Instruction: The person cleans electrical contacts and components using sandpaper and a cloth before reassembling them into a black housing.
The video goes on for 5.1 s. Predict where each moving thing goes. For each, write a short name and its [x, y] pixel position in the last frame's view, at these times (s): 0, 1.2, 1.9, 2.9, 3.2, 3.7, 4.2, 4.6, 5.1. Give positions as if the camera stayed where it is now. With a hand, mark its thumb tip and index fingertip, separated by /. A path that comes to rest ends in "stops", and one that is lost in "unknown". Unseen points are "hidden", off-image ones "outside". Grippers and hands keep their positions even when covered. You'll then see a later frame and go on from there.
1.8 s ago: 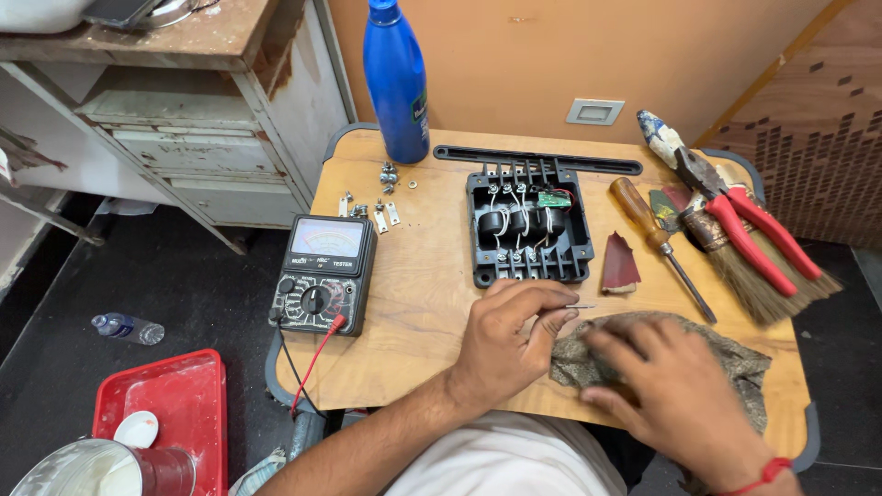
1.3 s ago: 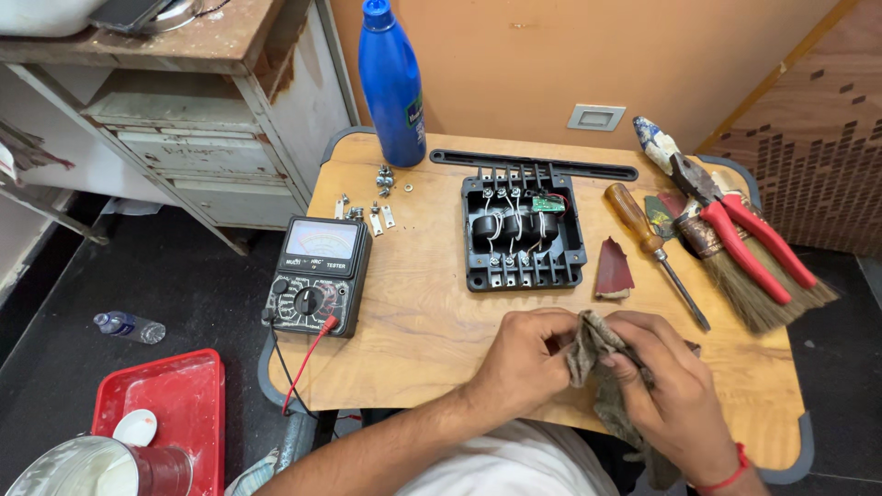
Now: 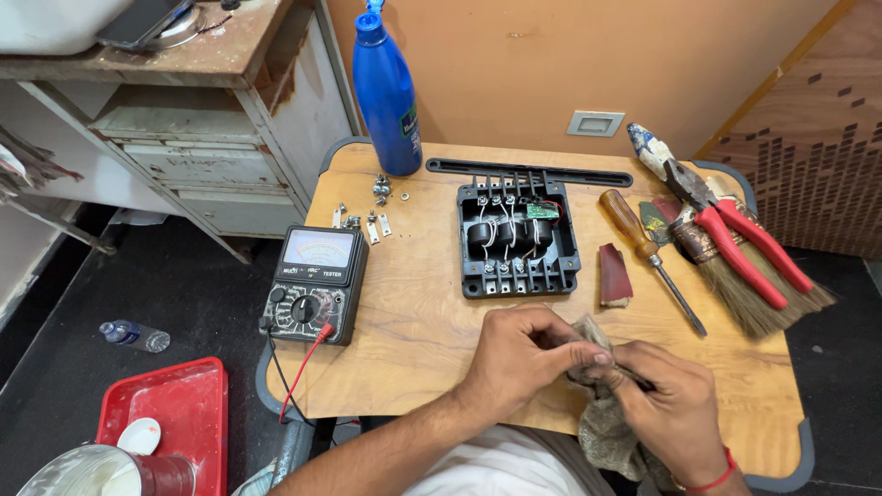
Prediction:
grey-brown cloth rag: [606, 413] [604, 376] [606, 398] [603, 393] [610, 397] [604, 394] [594, 404] [650, 391] [693, 384]
left hand: [594, 350]/[578, 350] [590, 364]/[583, 332] [601, 381]/[590, 357] [593, 363]/[587, 357] [594, 363]/[594, 365] [593, 363]/[579, 353] [588, 352]/[581, 355] [546, 311]/[543, 320] [540, 315]/[544, 321]
right hand: [596, 371]/[599, 358] [611, 358]/[610, 324] [611, 354]/[614, 338] [611, 364]/[607, 349] [614, 358]/[606, 360] [606, 367]/[603, 344] [609, 366]/[603, 348] [700, 330]/[685, 314] [780, 293]/[763, 281]

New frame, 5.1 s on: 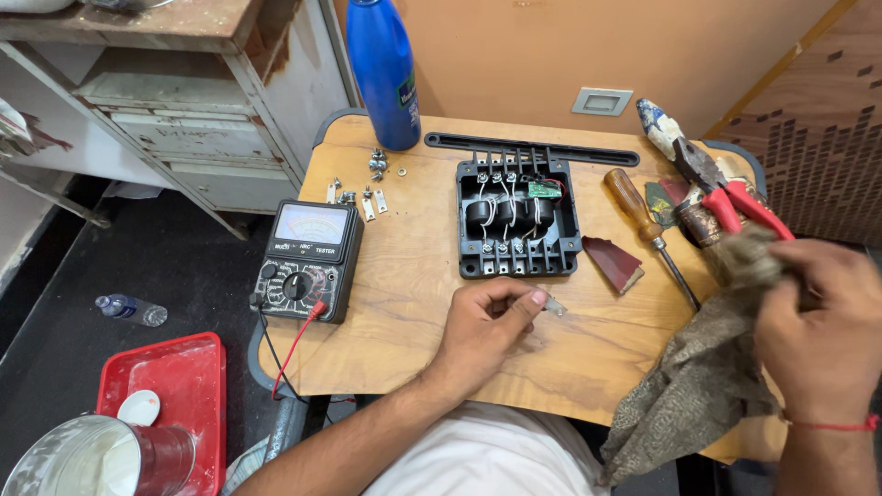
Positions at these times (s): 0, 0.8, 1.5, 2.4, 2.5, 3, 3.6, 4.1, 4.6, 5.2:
grey-brown cloth rag: [693, 369] [658, 359] stops
flat metal contact strip: [553, 306] [541, 301] [534, 299] [540, 282] [537, 277] [535, 274] [534, 274] [535, 275] [535, 271] [532, 264]
left hand: [541, 298]/[545, 303] [525, 291]/[534, 302] [527, 296]/[536, 300] [527, 297]/[520, 249] [525, 293]/[523, 242] [530, 296]/[525, 244] [528, 291]/[524, 244] [528, 295]/[526, 246] [527, 288]/[527, 247] [529, 281]/[525, 244]
right hand: [789, 278]/[772, 266] [585, 321]/[577, 306] [552, 319]/[558, 317] [559, 296]/[553, 307] [555, 290]/[549, 302] [556, 284]/[546, 294] [553, 285]/[542, 289] [556, 285]/[544, 290] [554, 283]/[541, 289] [584, 289]/[572, 287]

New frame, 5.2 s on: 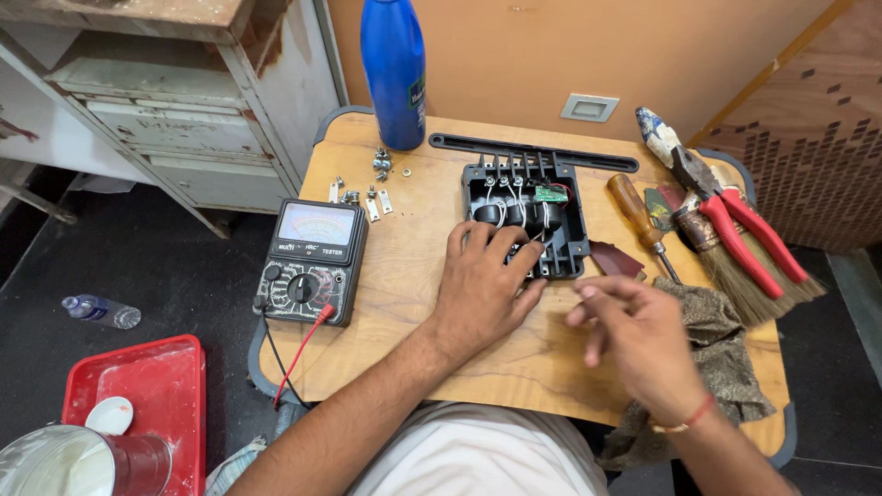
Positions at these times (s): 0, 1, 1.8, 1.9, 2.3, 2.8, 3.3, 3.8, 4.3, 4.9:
small metal screw: hidden hidden hidden hidden hidden [434, 189] [555, 285] [565, 285] [559, 284] [566, 302]
left hand: [538, 284]/[536, 248] [541, 283]/[539, 251] [448, 194]/[445, 164] [381, 167]/[377, 152] [362, 192]/[366, 182] [431, 198]/[428, 194] [546, 296]/[541, 294] [556, 303]/[547, 287] [555, 298]/[553, 284] [555, 313]/[557, 301]
right hand: [590, 292]/[576, 290] [674, 237]/[691, 229] [652, 245]/[665, 234] [653, 246]/[665, 235] [651, 245]/[664, 233] [651, 238]/[672, 220] [564, 301]/[559, 271] [583, 291]/[567, 272] [573, 295]/[562, 276] [580, 308]/[573, 290]

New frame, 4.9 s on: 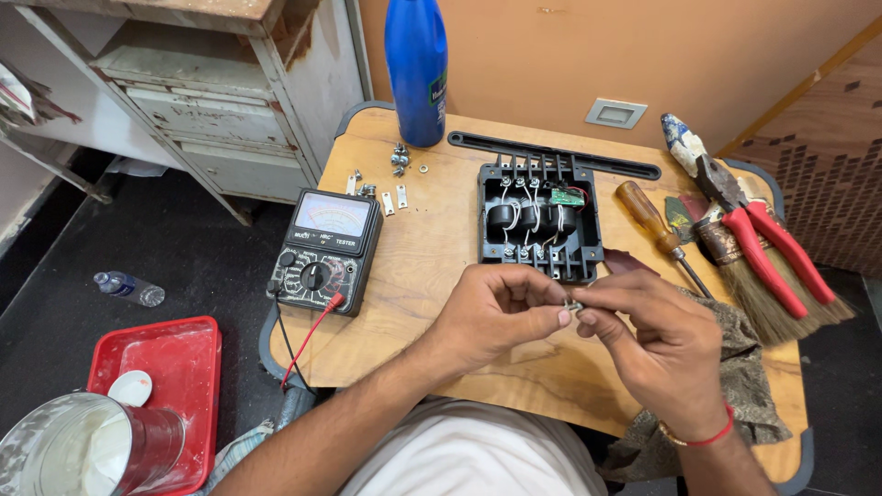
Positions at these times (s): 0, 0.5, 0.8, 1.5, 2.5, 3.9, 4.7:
dark red sandpaper piece: [626, 263] [626, 263] [626, 263] [626, 263] [626, 263] [604, 314] [633, 303]
small metal screw: [573, 306] [639, 302] [641, 307] [627, 313] [597, 332] hidden [627, 337]
left hand: [561, 316]/[565, 304] [559, 338]/[563, 335] [554, 329]/[557, 321] [554, 315]/[551, 312] [592, 338]/[598, 339] [595, 337]/[601, 322] [615, 349]/[622, 332]
right hand: [586, 313]/[581, 294] [651, 307]/[648, 291] [651, 312]/[650, 293] [638, 317]/[633, 298] [611, 335]/[604, 319] [624, 308]/[628, 294] [647, 314]/[663, 301]

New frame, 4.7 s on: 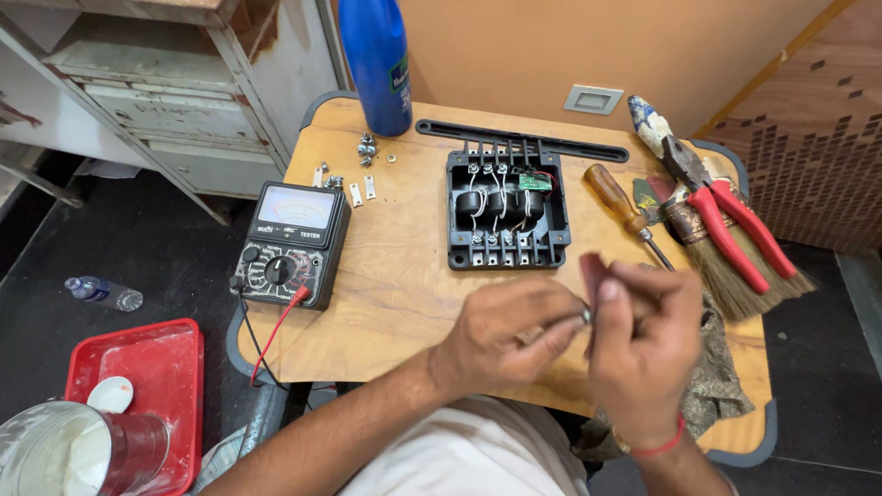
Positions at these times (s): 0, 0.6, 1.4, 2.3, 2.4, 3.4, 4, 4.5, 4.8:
dark red sandpaper piece: [594, 282] [612, 271] [600, 285] [604, 281] [599, 284] [601, 290] [620, 299] [618, 272] [614, 280]
small metal screw: [586, 316] [600, 320] hidden hidden hidden hidden [588, 290] [599, 319] [594, 314]
left hand: [575, 328]/[580, 311] [588, 330]/[588, 314] [582, 318]/[583, 305] [587, 312]/[589, 297] [586, 312]/[589, 296] [584, 314]/[588, 305] [578, 295]/[583, 285] [583, 316]/[591, 310] [583, 307]/[587, 299]
right hand: [608, 293]/[623, 279] [613, 296]/[632, 289] [614, 286]/[629, 280] [605, 291]/[630, 282] [606, 289]/[629, 281] [613, 290]/[635, 280] [636, 296]/[660, 270] [625, 282]/[636, 269] [622, 282]/[635, 272]

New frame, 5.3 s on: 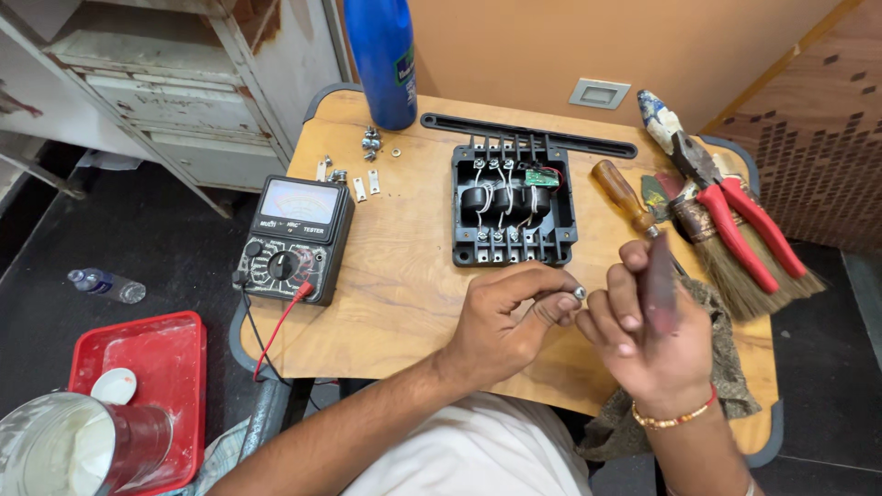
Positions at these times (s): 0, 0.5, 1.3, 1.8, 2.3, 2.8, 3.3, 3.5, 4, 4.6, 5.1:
dark red sandpaper piece: [659, 289] [653, 301] [612, 276] [613, 285] [592, 300] [592, 289] [597, 288] [598, 285] [580, 299] [585, 287] [608, 293]
small metal screw: [579, 293] [584, 300] [578, 293] [577, 293] [583, 314] [592, 330] [590, 317] hidden hidden hidden [592, 308]
left hand: [569, 299]/[575, 292] [575, 311]/[578, 298] [567, 302]/[575, 292] [564, 300]/[576, 290] [569, 313]/[574, 303] [563, 328]/[585, 316] [577, 318]/[581, 309] [576, 323]/[584, 312] [556, 309]/[566, 305] [572, 317]/[576, 305] [580, 321]/[585, 305]
right hand: [659, 259]/[629, 259] [655, 267]/[633, 289] [597, 300]/[609, 309] [629, 303]/[629, 293] [603, 291]/[605, 286] [609, 277]/[620, 285] [614, 279]/[624, 291] [613, 276]/[626, 286] [596, 288]/[606, 295] [600, 276]/[612, 280] [603, 257]/[599, 269]

